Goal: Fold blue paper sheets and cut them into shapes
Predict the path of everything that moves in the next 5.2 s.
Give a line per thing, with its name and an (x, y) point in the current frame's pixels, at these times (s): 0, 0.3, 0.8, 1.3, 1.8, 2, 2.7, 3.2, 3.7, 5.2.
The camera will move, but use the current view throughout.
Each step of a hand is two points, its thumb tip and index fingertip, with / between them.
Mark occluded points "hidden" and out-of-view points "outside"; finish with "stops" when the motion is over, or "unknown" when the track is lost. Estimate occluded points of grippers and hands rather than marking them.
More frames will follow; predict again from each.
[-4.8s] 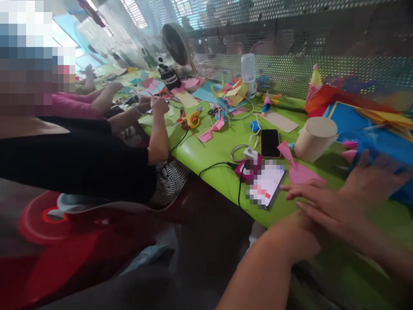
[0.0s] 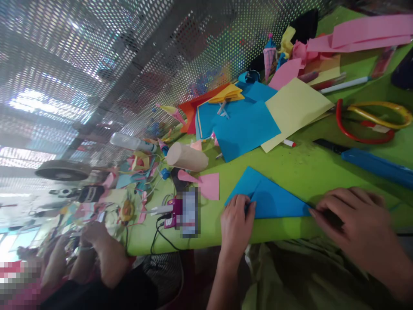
left hand: (252, 202)/(250, 208) (252, 202)/(250, 207) (251, 201)/(250, 207) (252, 201)/(250, 207) (259, 205)/(271, 201) (276, 220)/(280, 200) (292, 240)/(290, 207) (295, 246)/(288, 207) (256, 238)/(253, 210) (252, 205)/(230, 181)
right hand: (313, 208)/(321, 212) (314, 207)/(321, 213) (312, 206)/(320, 211) (314, 205)/(321, 212) (315, 205)/(321, 211) (315, 205)/(319, 210) (332, 211)/(320, 202) (309, 242)/(291, 218) (313, 240)/(293, 218) (271, 186)/(275, 179)

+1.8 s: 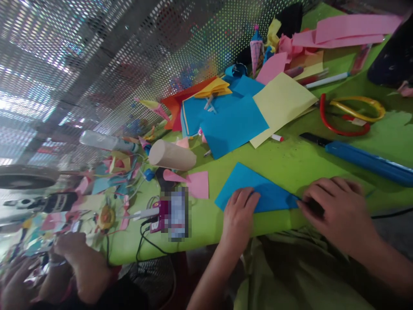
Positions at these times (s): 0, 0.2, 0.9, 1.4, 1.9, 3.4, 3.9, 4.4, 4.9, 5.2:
blue paper sheet: (253, 189) (252, 190) (255, 190) (251, 190) (251, 192) (262, 193) (251, 194) (236, 163) (248, 179) (250, 185)
left hand: (250, 201)/(261, 197) (266, 215)/(270, 195) (282, 232)/(279, 201) (285, 238)/(277, 201) (248, 234)/(243, 207) (242, 201)/(220, 179) (226, 201)/(212, 171) (209, 173)/(220, 171) (211, 179)/(218, 173) (210, 181)/(212, 177)
right hand: (302, 197)/(308, 203) (302, 197)/(306, 201) (318, 201)/(307, 193) (298, 232)/(280, 212) (301, 230)/(282, 211) (261, 182)/(265, 175) (252, 183)/(257, 171) (246, 159)/(247, 144) (249, 162)/(250, 151) (249, 162)/(252, 156)

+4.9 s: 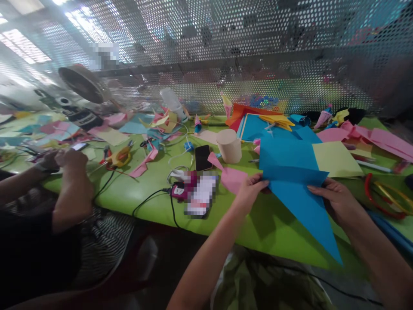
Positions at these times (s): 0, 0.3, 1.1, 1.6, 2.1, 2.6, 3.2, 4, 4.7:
blue paper sheet: (300, 198) (303, 204) (295, 204) (299, 203) (305, 220) (293, 226) (291, 227) (287, 214) (287, 214)
left hand: (273, 181)/(273, 180) (267, 182)/(268, 180) (274, 180)/(275, 169) (280, 171)/(284, 165) (278, 202)/(284, 200) (278, 217)/(291, 220) (276, 268)/(281, 233) (268, 222)/(266, 226) (265, 221)/(266, 222)
right hand: (308, 186)/(304, 179) (311, 186)/(308, 183) (309, 181)/(299, 172) (304, 188)/(306, 187) (323, 214)/(320, 193) (331, 243)/(313, 238) (331, 246)/(315, 239) (318, 236)/(332, 247) (314, 232)/(328, 242)

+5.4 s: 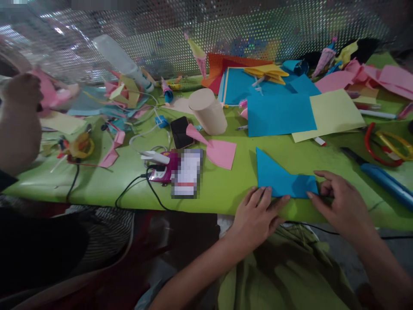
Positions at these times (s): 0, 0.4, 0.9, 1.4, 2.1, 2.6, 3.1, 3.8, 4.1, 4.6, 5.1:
blue paper sheet: (281, 180) (281, 179) (281, 180) (281, 180) (284, 194) (284, 206) (276, 187) (285, 190) (283, 181) (280, 178) (278, 177)
blue utility knife: (381, 179) (381, 179) (381, 179) (381, 179) (381, 179) (381, 179) (381, 179) (381, 181) (368, 184) (346, 218) (344, 220)
left hand: (284, 219)/(288, 197) (286, 219)/(287, 195) (274, 215)/(277, 196) (271, 204)/(272, 186) (280, 212)/(286, 212) (258, 214)/(271, 212) (260, 199)/(257, 201) (282, 207)/(284, 181) (270, 195)/(285, 176) (286, 208)/(295, 185) (289, 210)/(293, 183)
right hand: (310, 191)/(313, 175) (328, 194)/(322, 181) (305, 218)/(298, 199) (310, 218)/(303, 201) (323, 210)/(312, 205) (324, 213)/(312, 210) (312, 199)/(313, 182) (398, 195)/(410, 176) (389, 201)/(387, 182) (372, 237)/(363, 216) (368, 235)/(361, 215)

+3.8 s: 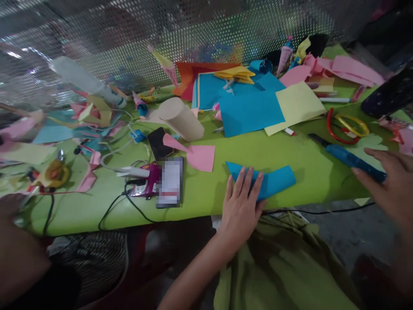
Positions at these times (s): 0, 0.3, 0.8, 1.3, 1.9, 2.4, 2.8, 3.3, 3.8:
blue paper sheet: (263, 182) (261, 174) (258, 172) stops
blue utility knife: (350, 158) (345, 164) (334, 198) (333, 200) (330, 200) (323, 201) (314, 203) (315, 202) (301, 203)
left hand: (263, 198)/(261, 174) (251, 189)/(261, 169) (268, 198)/(272, 176) (270, 200)/(271, 174) (271, 200)/(273, 175) (273, 202)/(273, 176) (275, 202)/(274, 176) (255, 180)/(264, 169) (257, 181)/(265, 170)
right hand: (357, 168)/(365, 150) (352, 175)/(350, 159) (342, 210)/(333, 192) (340, 209)/(332, 192) (337, 209)/(327, 192) (331, 210)/(322, 194) (322, 212)/(312, 195) (323, 212)/(312, 195) (308, 213)/(298, 196)

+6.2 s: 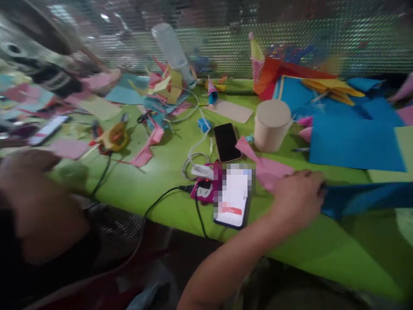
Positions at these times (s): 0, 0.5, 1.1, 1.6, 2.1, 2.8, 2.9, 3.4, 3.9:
blue paper sheet: (348, 200) (347, 180) (362, 201) (374, 234) (357, 209) (359, 216) (358, 217) (358, 218) (361, 226)
left hand: (325, 190)/(325, 188) (320, 177)/(315, 179) (351, 187)/(335, 187) (406, 179)/(373, 180) (368, 155)/(344, 162) (369, 160)/(340, 167) (371, 160)/(342, 168) (371, 161)/(342, 168) (371, 166)/(349, 172)

